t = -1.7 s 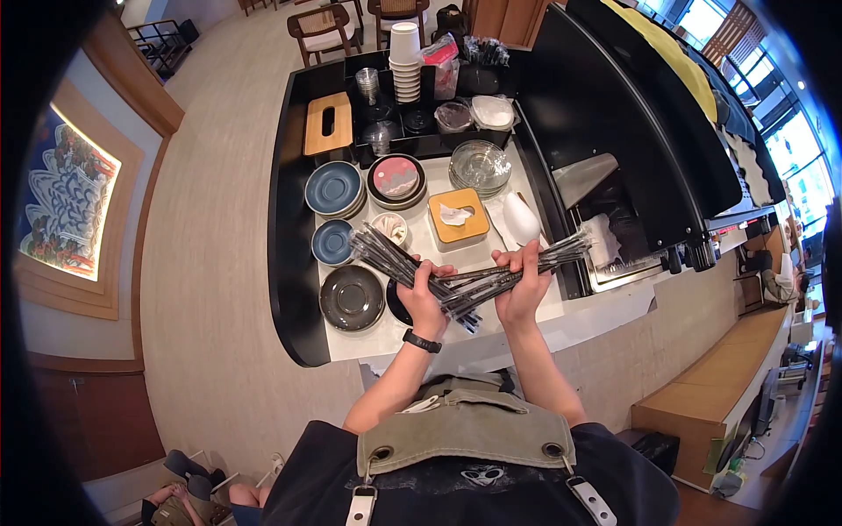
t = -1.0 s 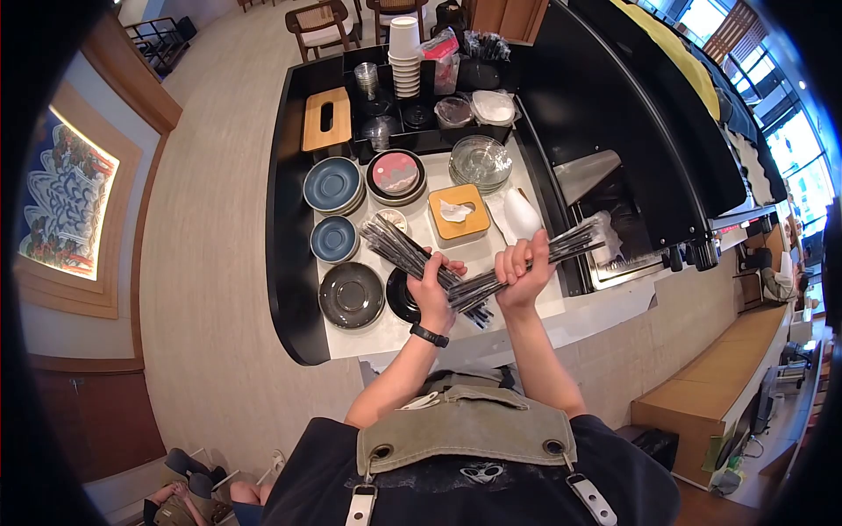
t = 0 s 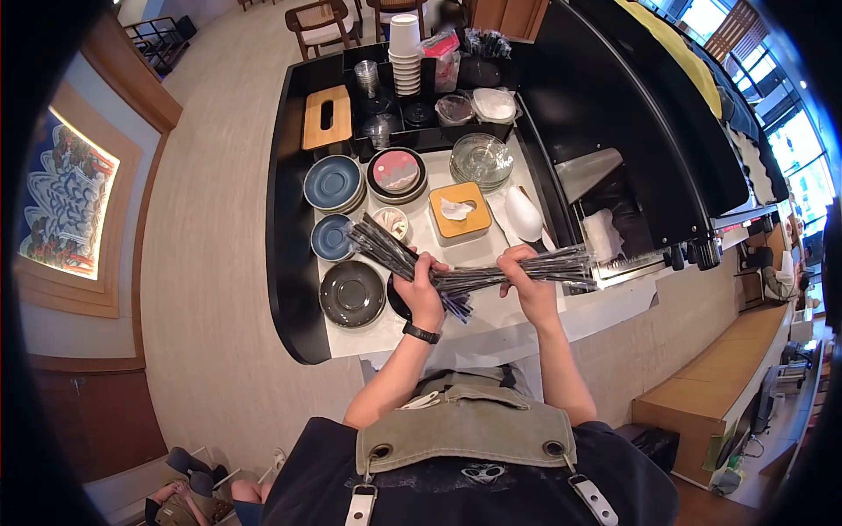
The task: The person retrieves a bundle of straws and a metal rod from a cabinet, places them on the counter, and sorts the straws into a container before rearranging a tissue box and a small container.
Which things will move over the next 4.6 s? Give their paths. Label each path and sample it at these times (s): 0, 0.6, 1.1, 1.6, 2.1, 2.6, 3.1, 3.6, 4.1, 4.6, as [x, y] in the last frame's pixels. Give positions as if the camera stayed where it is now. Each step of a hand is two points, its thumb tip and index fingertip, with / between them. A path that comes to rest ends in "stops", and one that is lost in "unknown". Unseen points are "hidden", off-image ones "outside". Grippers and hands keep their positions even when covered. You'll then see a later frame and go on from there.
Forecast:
bundle of wrapped black straws: [518, 272] [512, 249] [523, 226] [516, 232] [523, 226] [543, 128] outside [527, 14] [531, 7] [523, 8]
bundle of wrapped black straws: [408, 266] [399, 274] [423, 276] [414, 278] [435, 257] [411, 238] [385, 241] stops
left hand: [424, 255]/[415, 250] [421, 269]/[413, 262] [448, 277]/[440, 267] [437, 278]/[428, 270] [456, 254]/[450, 249] [431, 232]/[426, 228] [404, 233]/[398, 231] stops
right hand: [502, 261]/[505, 268] [495, 242]/[509, 250] [507, 210]/[503, 220] [502, 214]/[497, 220] [534, 194]/[520, 201] [546, 103]/[531, 109] outside outside/[517, 11] outside/[524, 3] outside/[515, 5]

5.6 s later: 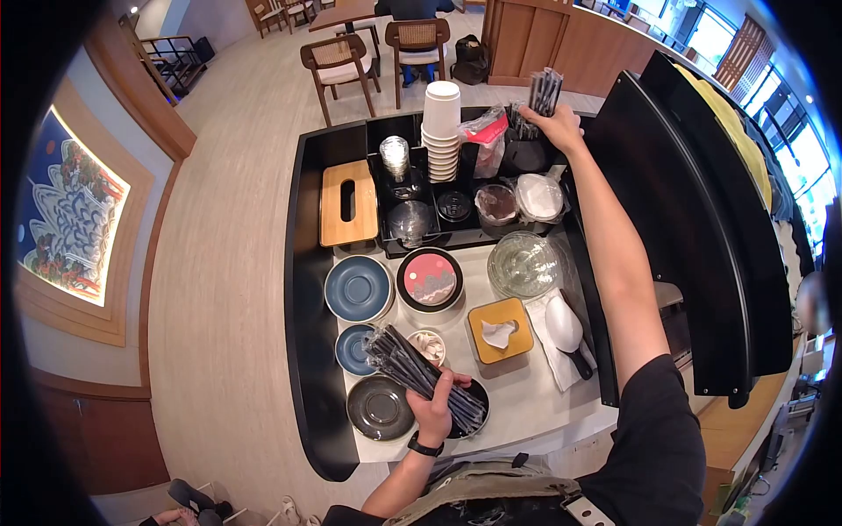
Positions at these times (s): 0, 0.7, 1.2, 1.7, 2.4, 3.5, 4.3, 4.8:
bundle of wrapped black straws: [424, 379] [422, 376] [420, 378] [479, 372] [548, 390] [515, 385] [471, 379] [470, 380]
bundle of wrapped black straws: hidden hidden hidden hidden hidden [556, 385] [588, 384] [576, 383]
left hand: [447, 373]/[439, 365] [445, 371]/[436, 363] [444, 373]/[435, 364] [497, 394]/[499, 380] [546, 413]/[544, 386] [533, 392]/[527, 382] [481, 365]/[488, 356] [481, 364]/[488, 356]
right hand: [521, 111]/[539, 115] [511, 104]/[515, 101] [522, 115]/[521, 98] [482, 412]/[486, 357] [539, 410]/[540, 390] [540, 388]/[545, 368] [589, 365]/[586, 353] [572, 357]/[567, 352]

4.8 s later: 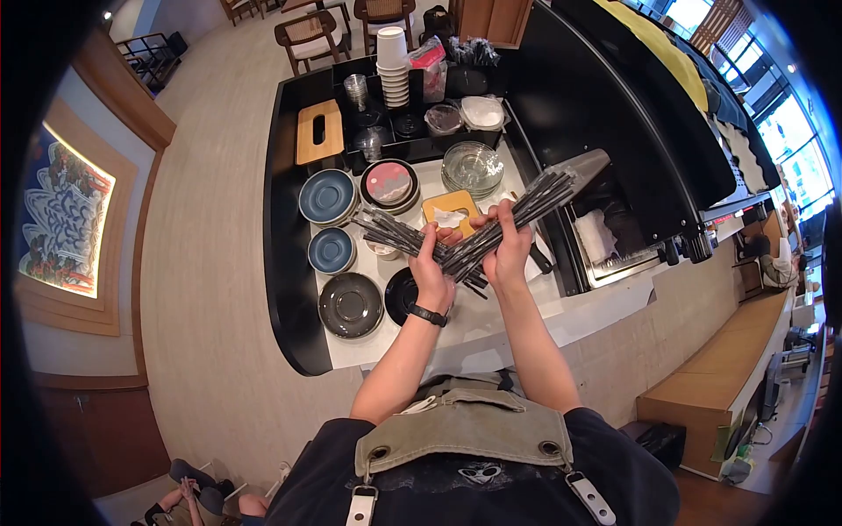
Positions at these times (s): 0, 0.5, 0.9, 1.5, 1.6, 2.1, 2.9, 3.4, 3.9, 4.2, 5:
bundle of wrapped black straws: [421, 246] [421, 235] [408, 222] [406, 229] [406, 231] [400, 231] [399, 229] [402, 230] [400, 232] [407, 229] [412, 226]
bundle of wrapped black straws: [510, 224] [513, 195] [499, 169] [508, 24] [499, 20] [492, 17] [465, 36] [457, 34] hidden hidden hidden
left hand: [427, 227]/[435, 224] [432, 219]/[439, 216] [423, 205]/[431, 203] [421, 216]/[427, 216] [423, 220]/[429, 219] [418, 219]/[423, 219] [417, 217]/[424, 216] [421, 219]/[427, 219] [418, 220]/[424, 220] [426, 218]/[431, 218] [435, 217]/[439, 217]
right hand: [503, 202]/[501, 204] [498, 176]/[492, 181] [483, 163]/[481, 173] [488, 14]/[492, 25] [480, 11]/[488, 25] [477, 5]/[482, 20] [445, 51]/[466, 44] [445, 32]/[479, 10] [443, 20]/[447, 22] [446, 41]/[444, 31] [452, 38]/[463, 22]

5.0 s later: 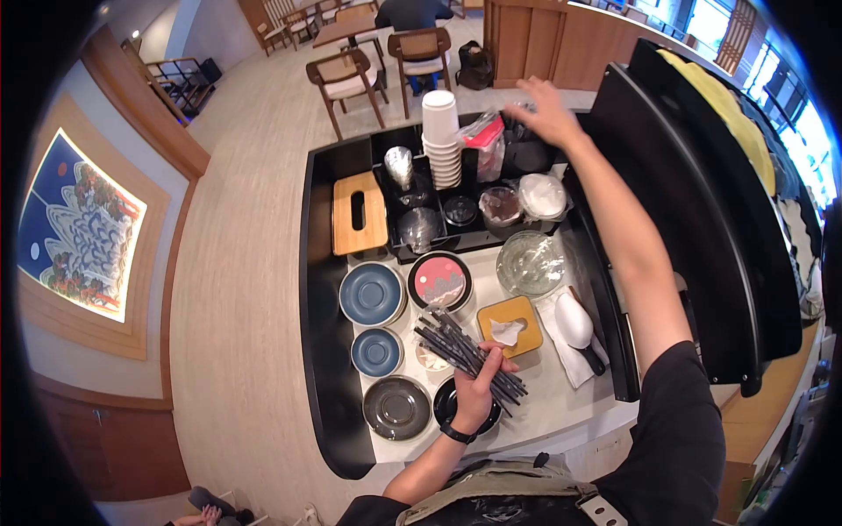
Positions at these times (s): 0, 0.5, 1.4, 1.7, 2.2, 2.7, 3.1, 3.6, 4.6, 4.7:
bundle of wrapped black straws: [471, 359] [458, 375] [583, 423] [571, 423] [561, 414] [563, 412] [572, 429] [621, 388] [577, 96] [569, 92]
left hand: [497, 352]/[500, 348] [482, 362]/[489, 357] [570, 423]/[581, 398] [557, 426]/[567, 400] [557, 423]/[563, 397] [555, 421]/[560, 403] [559, 428]/[565, 413] [538, 384]/[543, 358] [510, 127]/[519, 127] [508, 126]/[519, 125]
right hand: [512, 108]/[522, 84] [529, 121]/[547, 94] [557, 430]/[562, 424] [542, 430]/[551, 424] [530, 423]/[541, 425] [531, 425]/[541, 418] [549, 453]/[554, 440] [588, 396]/[595, 382] [555, 98]/[559, 97] [547, 95]/[551, 95]

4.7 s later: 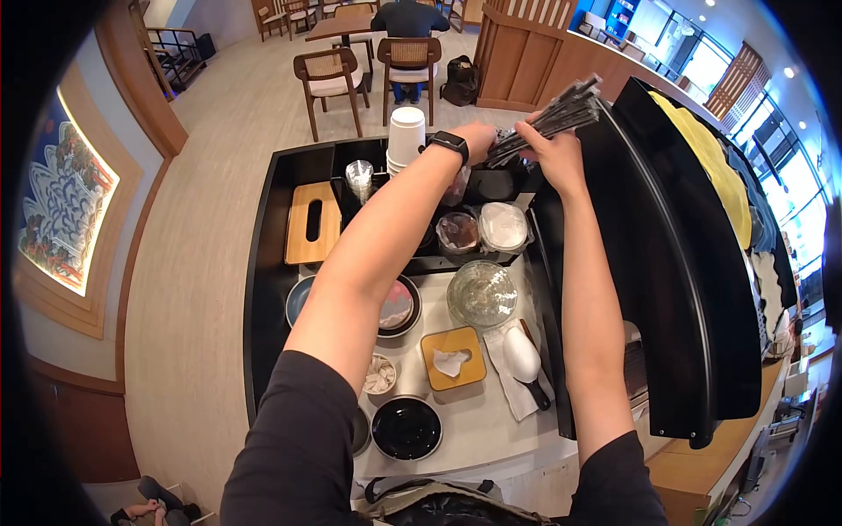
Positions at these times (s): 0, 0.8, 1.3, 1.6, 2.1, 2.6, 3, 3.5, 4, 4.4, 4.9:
bundle of wrapped black straws: [545, 125] [509, 122] [516, 142] [500, 144] [499, 146] [499, 148] [496, 148] hidden hidden hidden hidden
left hand: [476, 152]/[488, 151] [538, 98]/[523, 86] [528, 108]/[521, 103] [528, 111]/[520, 105] [523, 118]/[516, 107] [518, 124]/[512, 112] [519, 127]/[512, 117] [521, 132]/[512, 123] [517, 120]/[510, 116] [510, 124]/[494, 112] [484, 112]/[495, 117]
right hand: [520, 125]/[526, 126] [477, 151]/[499, 138] [535, 145]/[540, 126] [503, 153]/[509, 134] [513, 153]/[510, 135] [507, 148]/[505, 132] [499, 152]/[492, 135] [505, 135]/[497, 123] [499, 118]/[490, 120] [506, 124]/[504, 129] [502, 126]/[506, 122]

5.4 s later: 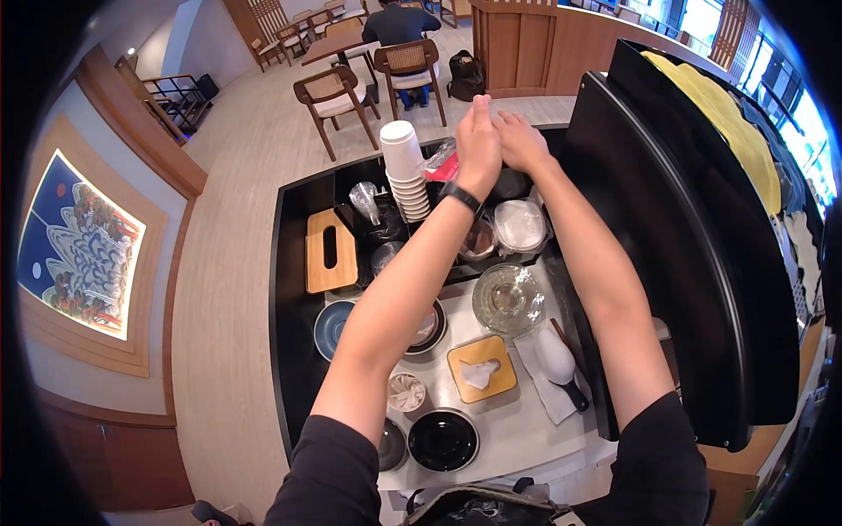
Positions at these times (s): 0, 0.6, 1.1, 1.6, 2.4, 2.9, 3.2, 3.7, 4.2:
left hand: [475, 99]/[492, 101] [427, 421]/[445, 412] [412, 424]/[425, 412] [408, 445]/[415, 427] [411, 505]/[430, 477] [366, 501]/[376, 486] [364, 491]/[372, 476] [369, 488]/[378, 473] [372, 491]/[381, 476]
right hand: [486, 130]/[487, 119] [482, 129]/[478, 116] [483, 127]/[486, 121] [480, 107]/[494, 84] [448, 457]/[445, 443] [331, 297]/[327, 283] [336, 286]/[331, 272] [335, 293]/[332, 270] [328, 298]/[324, 276]

